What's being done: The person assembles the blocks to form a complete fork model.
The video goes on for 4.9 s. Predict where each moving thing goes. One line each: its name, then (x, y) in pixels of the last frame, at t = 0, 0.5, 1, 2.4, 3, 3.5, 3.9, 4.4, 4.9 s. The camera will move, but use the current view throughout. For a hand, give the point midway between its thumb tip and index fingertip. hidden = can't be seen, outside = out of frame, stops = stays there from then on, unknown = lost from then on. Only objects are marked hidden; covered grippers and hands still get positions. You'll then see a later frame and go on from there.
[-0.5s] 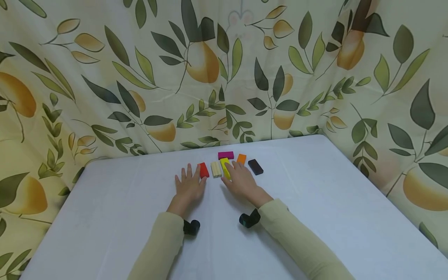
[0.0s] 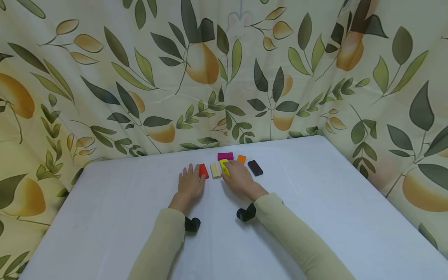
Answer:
red block: (203, 170) (204, 171) (204, 170) (204, 174) (205, 176) (205, 178) (206, 181) (206, 183) (208, 186)
yellow block: (225, 167) (225, 168) (225, 169) (226, 173) (226, 175) (226, 176) (226, 179) (227, 181) (227, 184)
left hand: (210, 170) (212, 169) (213, 172) (213, 175) (214, 178) (215, 182) (215, 187) (216, 185) (217, 189)
right hand: (230, 169) (232, 168) (231, 171) (231, 175) (231, 178) (231, 179) (231, 181) (231, 183) (232, 186)

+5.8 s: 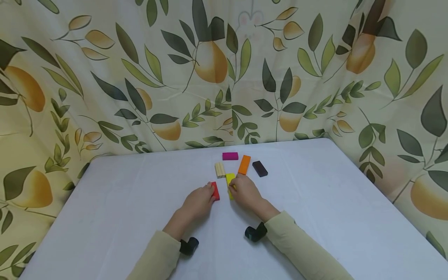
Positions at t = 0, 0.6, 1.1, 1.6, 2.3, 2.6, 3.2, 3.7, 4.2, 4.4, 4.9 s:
red block: (215, 191) (217, 197) (220, 205) (221, 208) (224, 214) (225, 215) (225, 218) (227, 220) stops
yellow block: (232, 186) (232, 187) (231, 188) (230, 189) (229, 191) (229, 191) (228, 192) stops
left hand: (223, 194) (226, 200) (228, 207) (230, 211) (233, 217) (233, 218) (235, 221) (236, 223) stops
right hand: (236, 188) (236, 189) (235, 191) (235, 192) (233, 195) (233, 195) stops

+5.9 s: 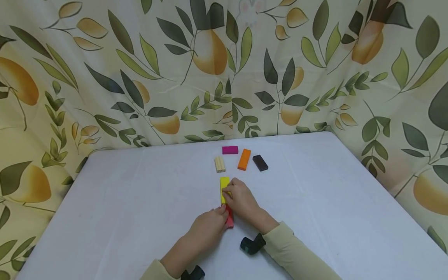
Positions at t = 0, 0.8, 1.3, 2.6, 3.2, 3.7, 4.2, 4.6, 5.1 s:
left hand: (237, 220) (237, 219) (237, 218) (235, 211) (235, 211) unknown
right hand: (230, 193) (230, 194) (229, 194) (230, 193) (230, 193) (230, 193) (231, 189) (230, 187) (234, 182)

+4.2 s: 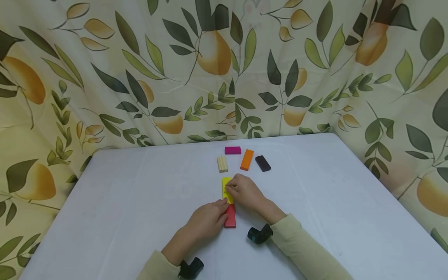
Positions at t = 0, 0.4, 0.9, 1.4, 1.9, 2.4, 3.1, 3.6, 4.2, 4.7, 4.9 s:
right hand: (233, 189) (233, 187) (236, 182) (239, 177) (247, 169) (253, 165) (258, 159) stops

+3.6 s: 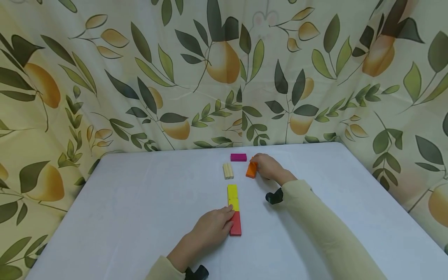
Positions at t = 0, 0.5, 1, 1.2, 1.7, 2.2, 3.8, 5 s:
right hand: (262, 166) (261, 166) (261, 166) (261, 167) (262, 168) (262, 169) (266, 170) (263, 175)

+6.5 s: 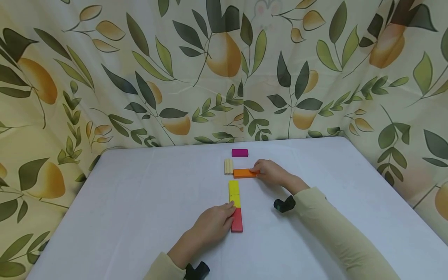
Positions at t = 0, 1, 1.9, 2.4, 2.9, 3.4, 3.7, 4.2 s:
orange block: (246, 173) (241, 173) (236, 174) stops
right hand: (260, 174) (256, 174) (252, 176) (250, 176) stops

